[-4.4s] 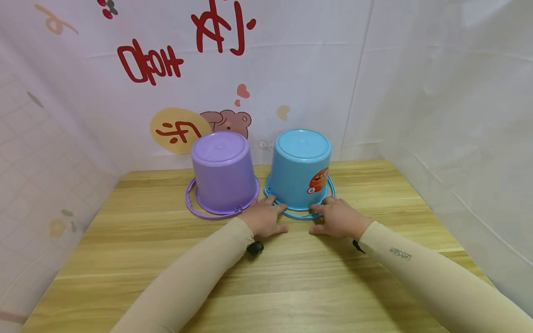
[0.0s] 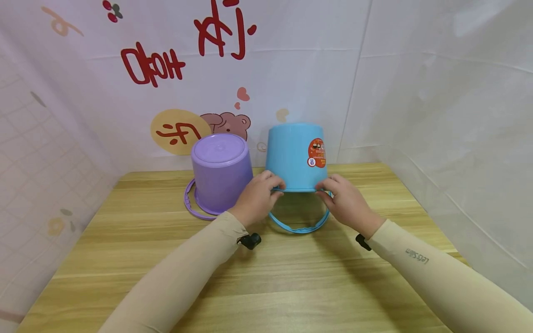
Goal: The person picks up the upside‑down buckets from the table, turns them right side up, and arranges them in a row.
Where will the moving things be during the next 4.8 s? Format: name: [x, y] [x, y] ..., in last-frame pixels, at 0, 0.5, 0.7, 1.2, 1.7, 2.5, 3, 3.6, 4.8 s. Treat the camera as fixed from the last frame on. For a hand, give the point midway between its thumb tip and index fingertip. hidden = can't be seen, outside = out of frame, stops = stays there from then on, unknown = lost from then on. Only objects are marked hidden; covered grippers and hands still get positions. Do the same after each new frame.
blue plastic bucket: [297, 159] [299, 156] [299, 157] [298, 160] [299, 171] [299, 182] [300, 181] [299, 181] [301, 173]
left hand: [285, 193] [284, 185] [285, 181] [286, 176] [284, 171] [284, 170] [282, 162] [278, 157] [271, 148]
right hand: [318, 194] [318, 186] [319, 184] [320, 177] [323, 170] [327, 172] [329, 168] [329, 161] [333, 163]

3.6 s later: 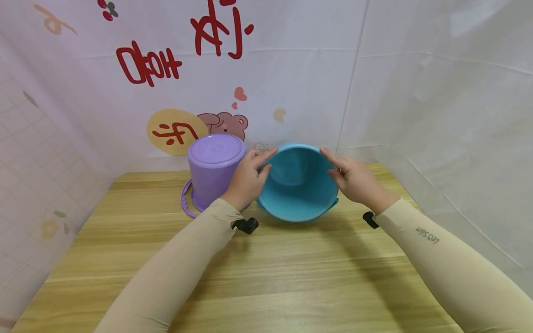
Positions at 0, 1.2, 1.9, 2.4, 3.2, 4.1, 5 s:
blue plastic bucket: [297, 181] [298, 173] [299, 169] [298, 166] [296, 163] [298, 164] [297, 168]
left hand: [275, 157] [268, 148] [269, 150] [266, 148] [272, 161] [277, 164] [279, 159]

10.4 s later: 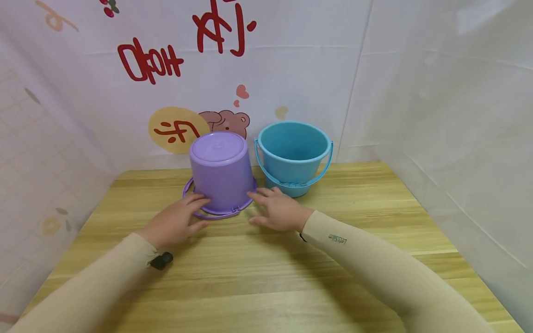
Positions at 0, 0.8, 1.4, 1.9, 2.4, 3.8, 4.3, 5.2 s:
purple plastic bucket: [222, 172] [222, 172] [222, 172] [222, 172] [222, 175] [222, 166] [223, 164] [219, 158]
left hand: [209, 213] [207, 220] [207, 219] [207, 219] [206, 223] [206, 213] [206, 209] [204, 196]

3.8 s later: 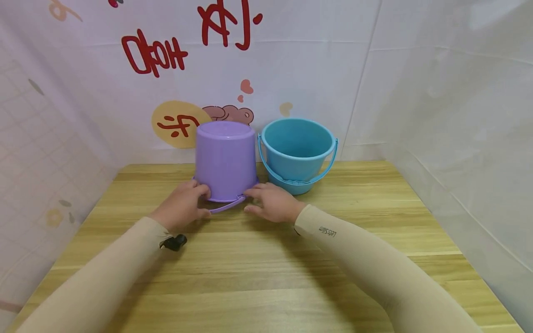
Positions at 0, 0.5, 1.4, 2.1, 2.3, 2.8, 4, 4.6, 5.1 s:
purple plastic bucket: [226, 162] [226, 160] [223, 154] [222, 150] [221, 151] [217, 169] [215, 178] [213, 175] [214, 167]
left hand: [209, 208] [209, 205] [207, 192] [205, 178] [204, 173] [206, 162] [198, 156] [184, 155] [179, 158]
right hand: [244, 202] [238, 199] [236, 190] [234, 183] [234, 180] [237, 174] [239, 166] [247, 160] [252, 155]

